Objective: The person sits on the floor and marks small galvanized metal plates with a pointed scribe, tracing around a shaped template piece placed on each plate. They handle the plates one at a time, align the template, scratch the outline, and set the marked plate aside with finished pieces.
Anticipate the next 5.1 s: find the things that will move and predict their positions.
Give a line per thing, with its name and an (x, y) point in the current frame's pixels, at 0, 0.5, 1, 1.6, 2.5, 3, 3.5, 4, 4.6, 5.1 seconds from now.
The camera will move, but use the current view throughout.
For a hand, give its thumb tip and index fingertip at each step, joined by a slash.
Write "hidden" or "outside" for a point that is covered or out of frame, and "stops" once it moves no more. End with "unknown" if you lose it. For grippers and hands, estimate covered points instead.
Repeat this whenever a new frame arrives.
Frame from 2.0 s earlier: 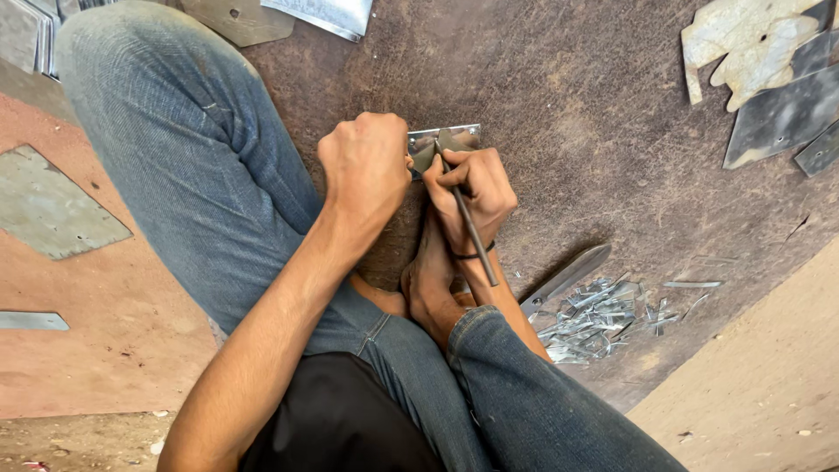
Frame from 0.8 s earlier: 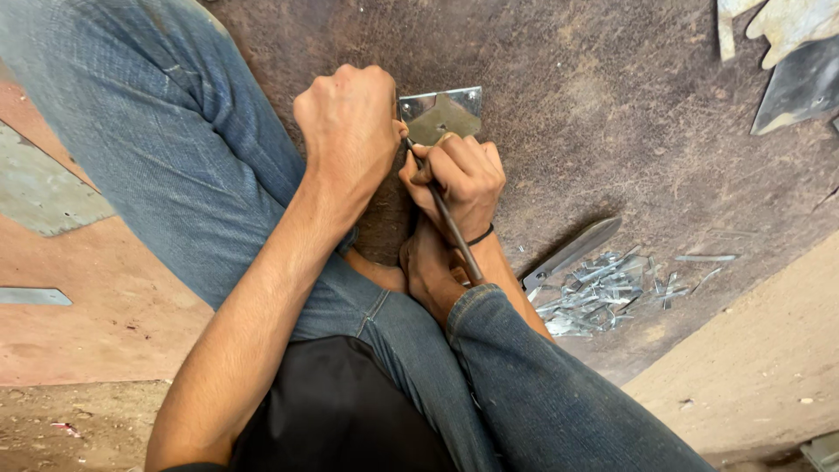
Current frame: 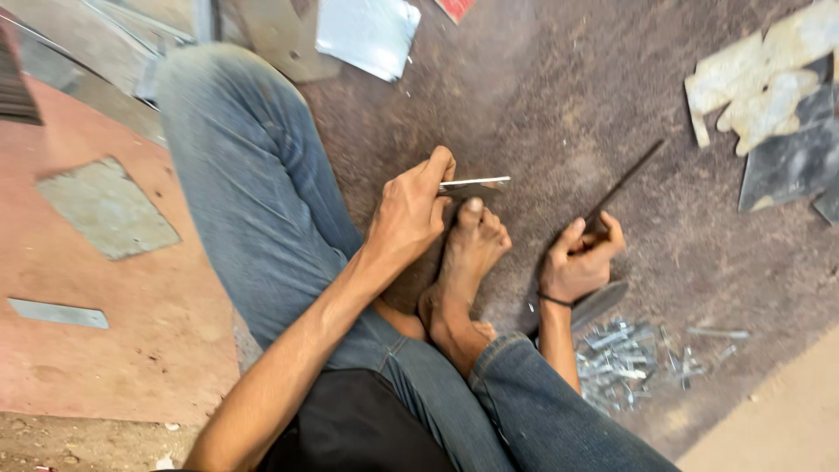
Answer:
small olive template: (469, 191) (357, 15) (436, 174) stops
small galvanized plate: (472, 184) (372, 19) (383, 32) (384, 38) outside outside stops
small galvanized plate: (367, 33) (367, 33) (377, 31) (381, 41) outside outside stops
left hand: (445, 190)/(444, 167) (324, 3)/outside (342, 56)/outside (349, 62)/outside outside outside outside outside outside outside
right hand: (580, 218)/(606, 215) (580, 217)/(598, 216) (582, 216)/(601, 215) (581, 213)/(600, 212) (581, 214)/(602, 212) outside outside outside outside outside

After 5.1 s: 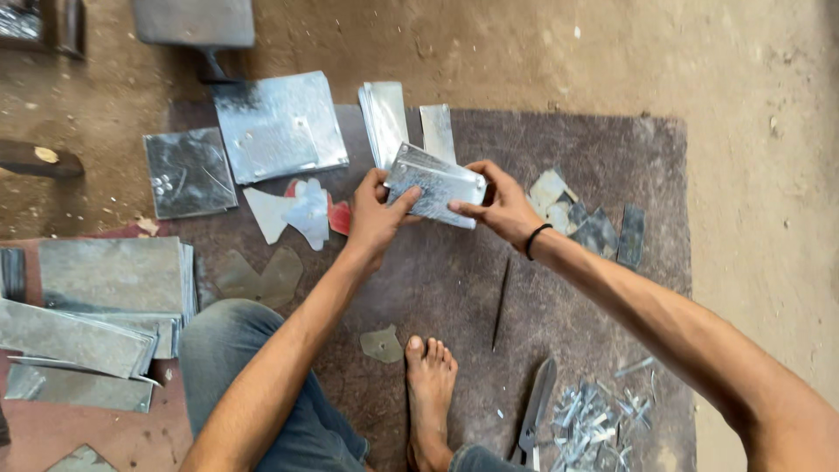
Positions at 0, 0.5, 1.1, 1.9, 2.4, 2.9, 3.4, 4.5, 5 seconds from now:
pointed metal scribe: (501, 304) (501, 304) (501, 304) (501, 304) (501, 304) (501, 304) (501, 304) (504, 307) (464, 353)
rectangular galvanized plate: (438, 180) (494, 202) (473, 238) (423, 333) (425, 337) (425, 339) (426, 341) (405, 345) (405, 346)
rectangular galvanized plate: (433, 201) (489, 216) stops
silver peaked template: (308, 214) (307, 213) (295, 201) (419, 328) (422, 335) (424, 339) (424, 342) (405, 347) (399, 349)
left hand: (414, 191)/(398, 180) (305, 213)/(291, 193) (326, 229)/(303, 211) (404, 328)/(392, 316) (400, 342)/(393, 328) (400, 355)/(393, 331) (398, 354)/(392, 332) (374, 351)/(361, 355) (397, 328)/(387, 323)
right hand: (454, 206)/(463, 181) (511, 202)/(534, 175) (513, 227)/(510, 220) (454, 329)/(452, 310) (457, 335)/(457, 314) (457, 336)/(459, 315) (457, 340)/(460, 317) (489, 343)/(491, 345) (421, 338)/(429, 337)

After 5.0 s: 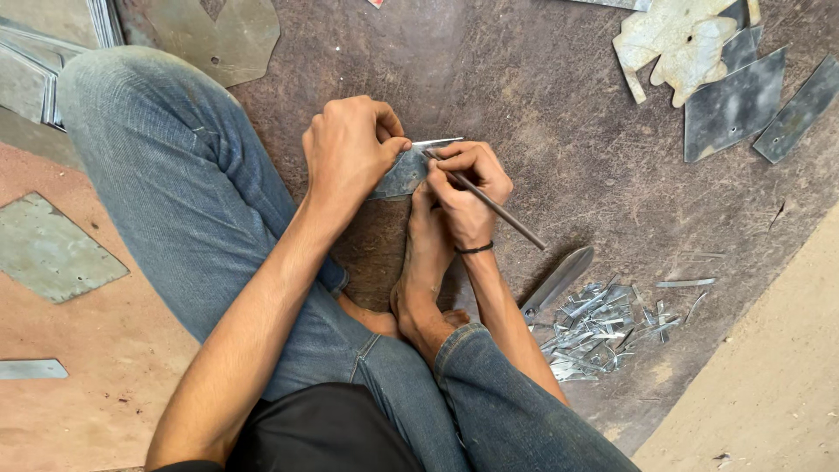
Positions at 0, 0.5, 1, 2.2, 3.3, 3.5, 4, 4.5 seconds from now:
pointed metal scribe: (485, 199) (469, 192) (510, 217) (474, 249) (455, 191) (442, 178) (458, 83) (445, 232)
rectangular galvanized plate: (410, 169) (404, 167) (432, 163) (438, 164) (385, 163) (376, 161) (405, 165) (415, 161)
silver peaked template: (406, 174) (398, 175) (435, 175) (441, 177) (380, 180) (371, 174) (400, 172) (408, 163)
left hand: (406, 143)/(394, 134) (395, 139)/(393, 134) (402, 144)/(401, 130) (431, 168)/(430, 134) (369, 188)/(348, 168) (366, 182)/(348, 169) (353, 168)/(343, 163) (378, 131)/(373, 122)
right hand: (434, 165)/(445, 167) (416, 160)/(428, 157) (455, 187)/(467, 184) (449, 195)/(461, 211) (391, 188)/(409, 186) (379, 188)/(394, 182) (464, 71)/(478, 73) (397, 193)/(409, 191)

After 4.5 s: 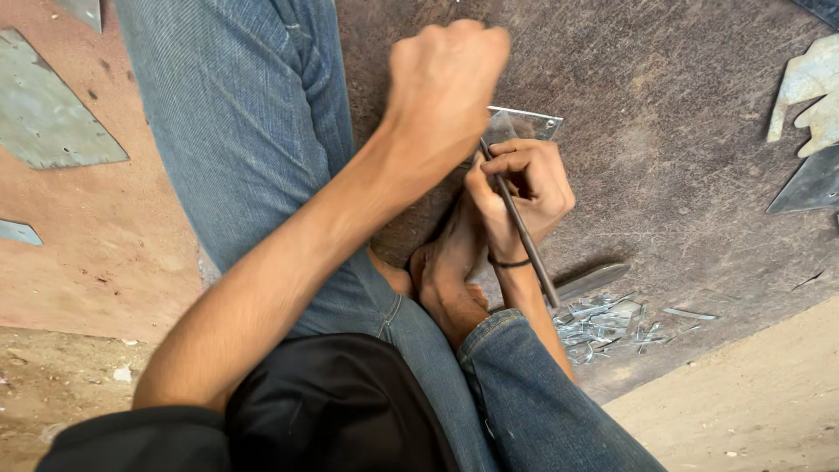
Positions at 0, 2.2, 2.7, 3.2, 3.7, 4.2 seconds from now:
pointed metal scribe: (519, 223) (487, 237) (479, 252) (518, 240) (659, 178) (659, 178)
rectangular galvanized plate: (511, 132) hidden hidden (506, 140) (521, 141) outside
silver peaked template: (502, 131) hidden hidden (498, 144) (510, 142) outside
right hand: (479, 162)/(495, 166) (436, 171)/(463, 176) (447, 172)/(467, 184) (466, 178)/(485, 187) (693, 144)/(745, 132) outside

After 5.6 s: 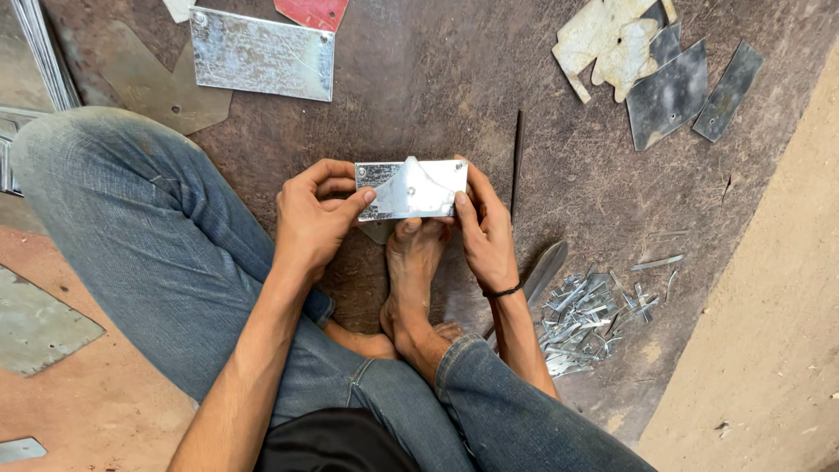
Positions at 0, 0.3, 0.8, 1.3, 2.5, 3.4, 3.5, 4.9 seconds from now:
pointed metal scribe: (516, 168) (516, 168) (516, 168) (516, 168) (467, 209) (486, 221) (488, 227) (476, 248)
rectangular galvanized plate: (412, 189) (412, 191) (413, 193) (412, 191) (386, 189) (414, 181) (414, 181) hidden
silver peaked template: (412, 190) (413, 194) (415, 197) (414, 196) (384, 194) (416, 194) (416, 195) hidden
left hand: (371, 193)/(361, 174) (372, 200)/(361, 176) (375, 205)/(362, 176) (372, 201)/(361, 178) (383, 165)/(369, 156) (383, 154)/(386, 150) (383, 153)/(386, 150) unknown
right hand: (457, 195)/(458, 160) (457, 197)/(459, 159) (461, 200)/(463, 161) (458, 200)/(460, 164) (417, 186)/(435, 196) (439, 203)/(454, 207) (444, 205)/(459, 212) (433, 222)/(452, 233)

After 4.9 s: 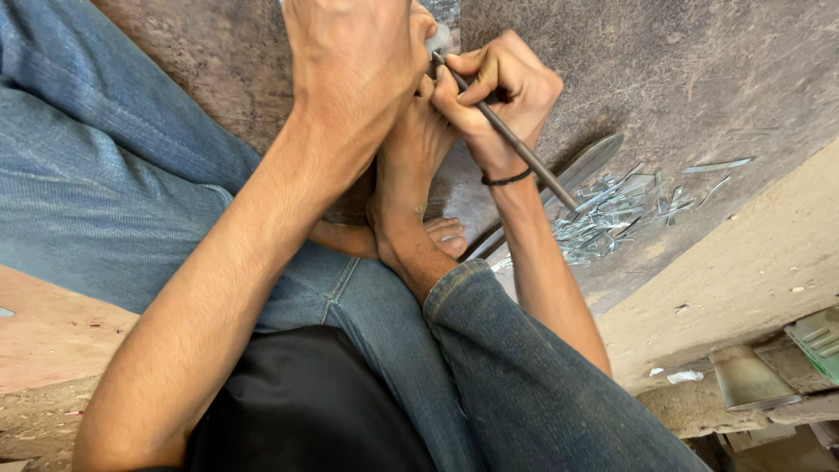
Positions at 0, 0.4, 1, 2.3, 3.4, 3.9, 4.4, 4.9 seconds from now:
pointed metal scribe: (505, 131) (527, 115) (428, 54) (400, 151) (396, 150) (388, 184) (414, 180) outside
rectangular galvanized plate: hidden outside (329, 6) (400, 2) outside outside outside (413, 2)
silver peaked template: hidden (414, 30) (305, 46) (378, 10) (400, 7) (415, 14) (398, 8) outside
right hand: (446, 78)/(472, 100) (447, 58)/(475, 80) (340, 44)/(377, 44) (333, 83)/(361, 93) (328, 84)/(350, 87) (331, 99)/(349, 92) (357, 104)/(378, 108) (503, 14)/outside

